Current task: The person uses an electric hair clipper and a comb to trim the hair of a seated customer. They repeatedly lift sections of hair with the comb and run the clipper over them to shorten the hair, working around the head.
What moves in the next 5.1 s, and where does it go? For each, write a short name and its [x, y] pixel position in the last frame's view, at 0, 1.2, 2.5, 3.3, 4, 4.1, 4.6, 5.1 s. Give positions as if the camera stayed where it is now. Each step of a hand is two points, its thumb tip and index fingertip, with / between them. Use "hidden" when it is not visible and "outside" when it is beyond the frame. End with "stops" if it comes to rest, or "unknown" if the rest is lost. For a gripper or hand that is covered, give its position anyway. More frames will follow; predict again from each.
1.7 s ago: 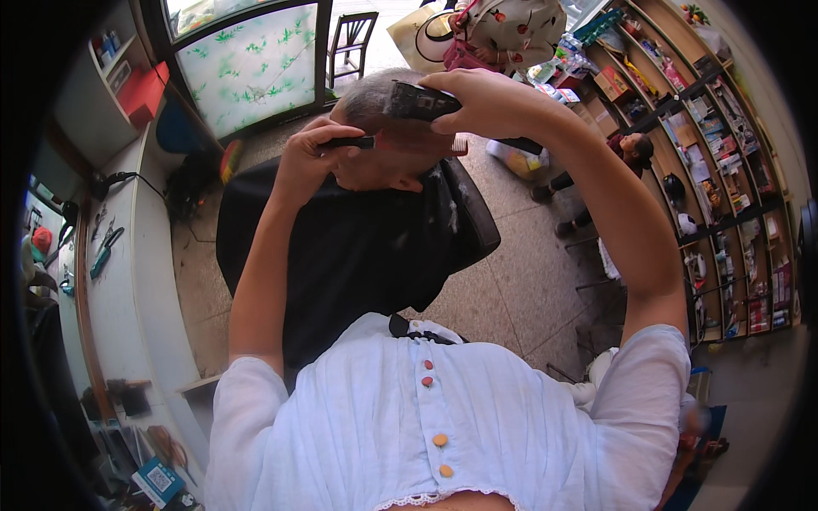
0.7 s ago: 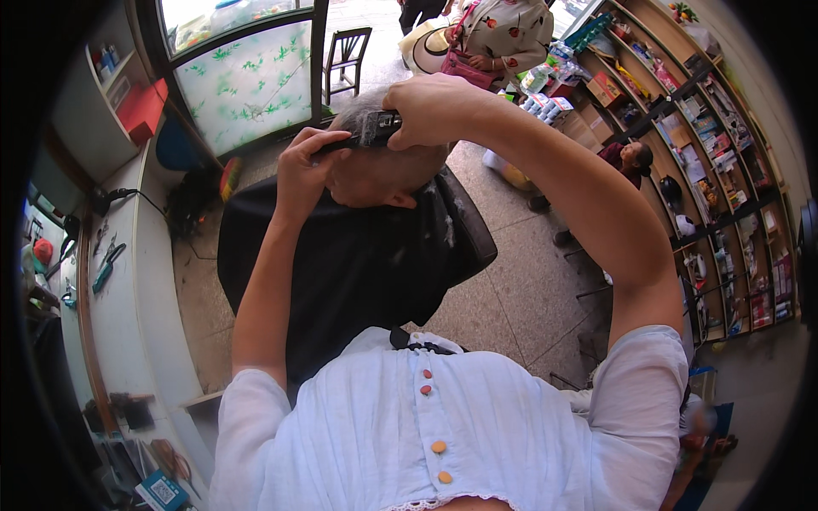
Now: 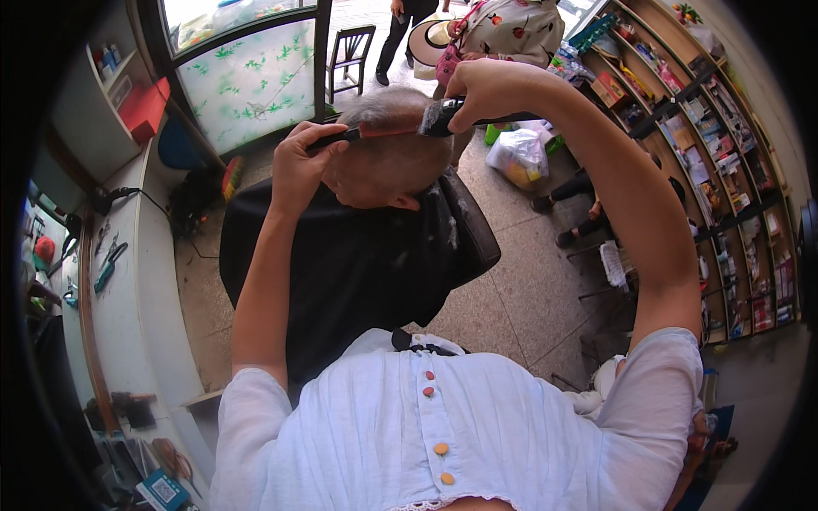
black electric hair clipper: [473, 115] [437, 101] [489, 82] [480, 81] [466, 90] [474, 93] [482, 105] [456, 93]
red comb with black handle: [371, 130] [366, 125] [385, 123] [400, 125] [407, 119] [396, 112] [397, 103] [394, 98]
left hand: [346, 143]/[344, 125] [345, 134]/[340, 119] [354, 132]/[353, 122] [369, 125]/[366, 117] [379, 114]/[373, 108] [373, 109]/[366, 104] [373, 98]/[366, 94] [371, 93]/[365, 85]
right hand: [461, 128]/[460, 108] [424, 116]/[423, 92] [463, 90]/[467, 81] [449, 85]/[454, 81] [443, 95]/[440, 95] [454, 98]/[449, 96] [463, 107]/[460, 110] [438, 95]/[435, 99]

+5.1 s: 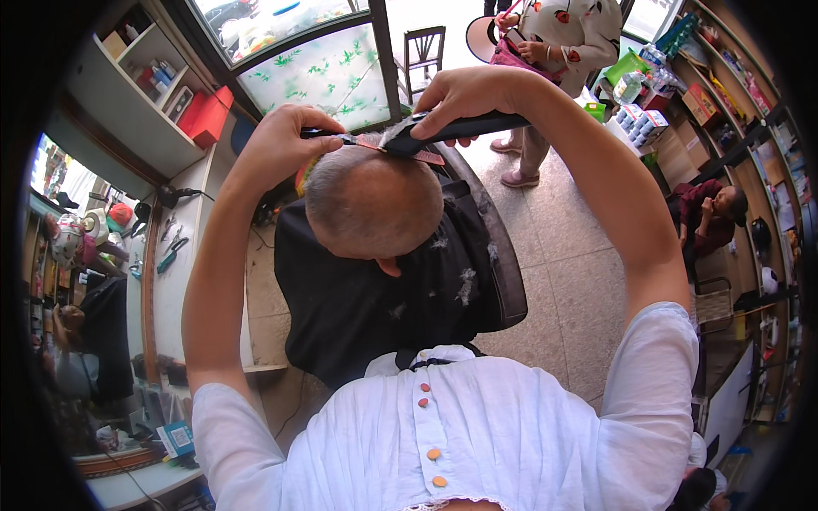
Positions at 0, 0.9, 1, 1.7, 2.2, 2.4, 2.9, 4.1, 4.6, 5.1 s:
black electric hair clipper: [452, 129] [461, 125] [475, 130] [468, 127] [436, 119] [457, 117] [442, 114] [475, 113] [429, 109] [435, 121]
red comb with black handle: [371, 146] [383, 161] [379, 148] [382, 148] [379, 143] [381, 166] [372, 146] [356, 160] [372, 172] [353, 164]
left hand: [338, 146]/[337, 135] [346, 147]/[345, 144] [344, 144]/[342, 142] [348, 143]/[344, 140] [348, 141]/[346, 136] [342, 158]/[342, 151] [343, 148]/[339, 140] [322, 170]/[325, 159] [329, 180]/[333, 166] [320, 178]/[321, 164]
right hand: [419, 139]/[430, 138] [428, 129]/[435, 135] [446, 134]/[451, 140] [445, 131]/[447, 139] [409, 125]/[415, 133] [428, 122]/[435, 129] [412, 129]/[424, 129] [444, 132]/[453, 126] [387, 127]/[406, 116] [404, 144]/[414, 120]

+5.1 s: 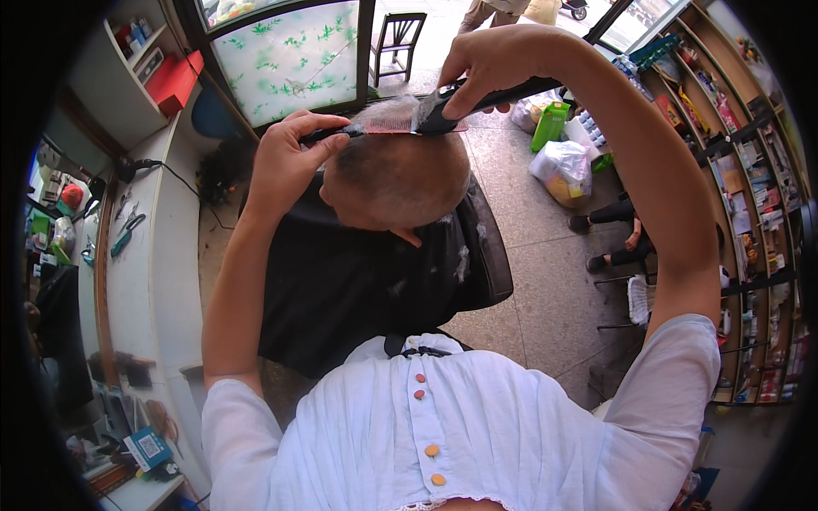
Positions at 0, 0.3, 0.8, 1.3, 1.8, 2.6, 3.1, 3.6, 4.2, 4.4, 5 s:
black electric hair clipper: [479, 100] [469, 81] [480, 96] [479, 102] [418, 120] [558, 243] [562, 294] [524, 277] [468, 199] [464, 195] [430, 178]
red comb with black handle: [381, 129] [393, 160] [368, 132] [378, 167] [357, 153] [378, 158] [363, 164] [385, 198] [363, 194] [360, 177] [355, 167]
left hand: [343, 138]/[343, 125] [349, 168]/[351, 153] [335, 147]/[333, 130] [343, 184]/[344, 167] [339, 169]/[337, 150] [345, 200]/[348, 180] [330, 206]/[326, 188] [349, 222]/[353, 199] [340, 203]/[342, 184] [332, 186]/[334, 165] [328, 175]/[327, 155]
right hand: [452, 115]/[452, 95] [421, 87]/[437, 84] [449, 114]/[455, 92] [456, 123]/[453, 92] [404, 143]/[409, 101] [569, 215]/[550, 217] [575, 271]/[555, 267] [523, 250]/[516, 239] [453, 218]/[458, 160] [448, 214]/[452, 160] [420, 192]/[423, 153]

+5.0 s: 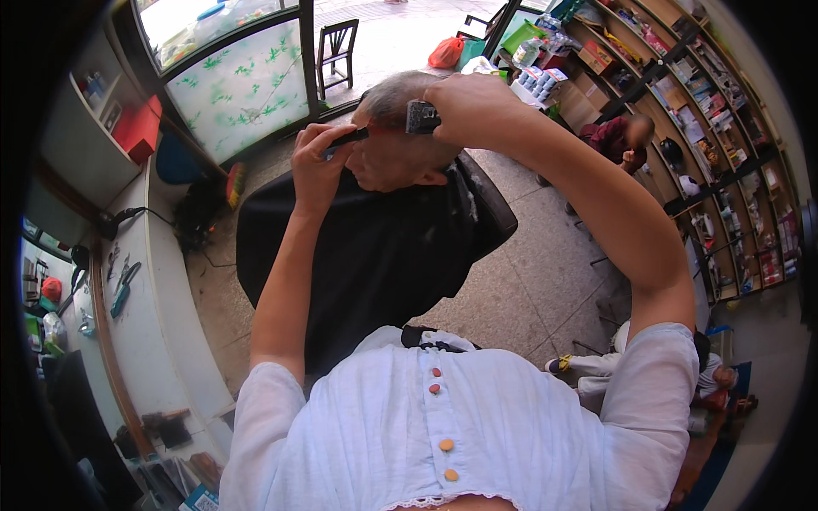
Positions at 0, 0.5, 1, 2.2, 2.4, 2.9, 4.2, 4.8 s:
black electric hair clipper: [450, 120] [480, 104] [438, 101] [437, 73] [470, 70] [410, 79] [470, 46] [446, 54]
red comb with black handle: [377, 132] [387, 133] [377, 123] [398, 133] [384, 117] [377, 111] [379, 102] [389, 106]
left hand: [353, 145]/[351, 126] [358, 146]/[358, 129] [356, 136]/[356, 117] [370, 146]/[369, 133] [360, 132]/[358, 121] [359, 124]/[355, 112] stops
right hand: [446, 131]/[438, 106] [479, 120]/[469, 95] [437, 117]/[427, 93] [428, 87]/[429, 69] [458, 83]/[464, 75] [402, 89]/[414, 76] [449, 66]/[460, 60] [421, 59]/[423, 49]

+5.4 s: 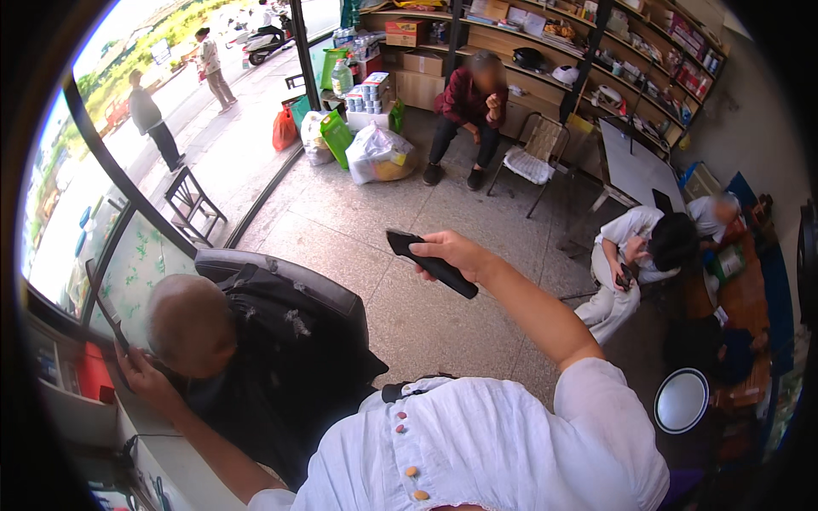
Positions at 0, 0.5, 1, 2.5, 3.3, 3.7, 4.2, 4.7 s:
black electric hair clipper: [432, 263] [460, 241] [348, 189] [173, 225] [142, 295] [135, 309] [151, 360] [152, 364]
red comb with black handle: [106, 313] [113, 329] [111, 367] [135, 346] [172, 320] [173, 318] [181, 304] [179, 306]
left hand: [125, 351]/[120, 344] [131, 344]/[136, 350] [142, 375]/[149, 378] [163, 334]/[169, 345] [187, 296]/[195, 303] [189, 291]/[188, 300] [195, 282]/[187, 286] [194, 286]/[184, 286]
right hand: [407, 248]/[407, 257] [444, 226]/[443, 237] [334, 190]/[336, 197] [172, 230]/[173, 239] [144, 296]/[149, 303] [136, 305]/[144, 315] [153, 347]/[154, 370] [154, 352]/[154, 372]

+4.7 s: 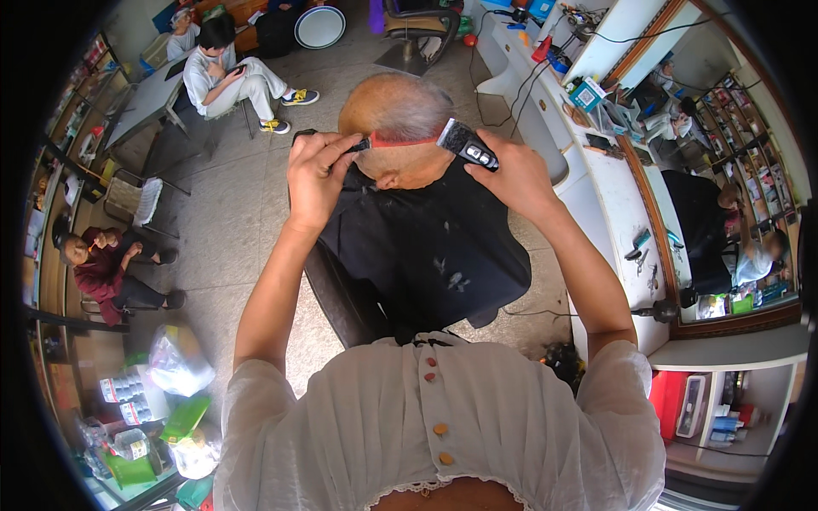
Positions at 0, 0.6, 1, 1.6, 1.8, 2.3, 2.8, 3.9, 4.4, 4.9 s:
black electric hair clipper: [481, 153] [424, 156] [470, 159] [424, 152] [469, 141] [451, 128] [443, 122] [490, 120] [480, 124] [443, 121]
red comb with black handle: [383, 141] [377, 143] [380, 152] [380, 145] [382, 149] [374, 131] [384, 152] [383, 133] [381, 124] [389, 144]
left hand: [353, 157]/[357, 136] [357, 159]/[365, 141] [347, 163]/[351, 143] [354, 158]/[359, 139] [349, 161]/[352, 140] [349, 146]/[349, 126] [353, 163]/[356, 142] [350, 147]/[352, 125] [349, 139]/[351, 117] [356, 153]/[360, 131]
right hand: [472, 169]/[478, 134] [429, 175]/[428, 130] [468, 176]/[480, 143] [431, 171]/[436, 130] [462, 161]/[467, 130] [451, 148]/[460, 125] [446, 135]/[458, 123] [479, 137]/[486, 125] [472, 143]/[477, 119] [444, 137]/[444, 108]

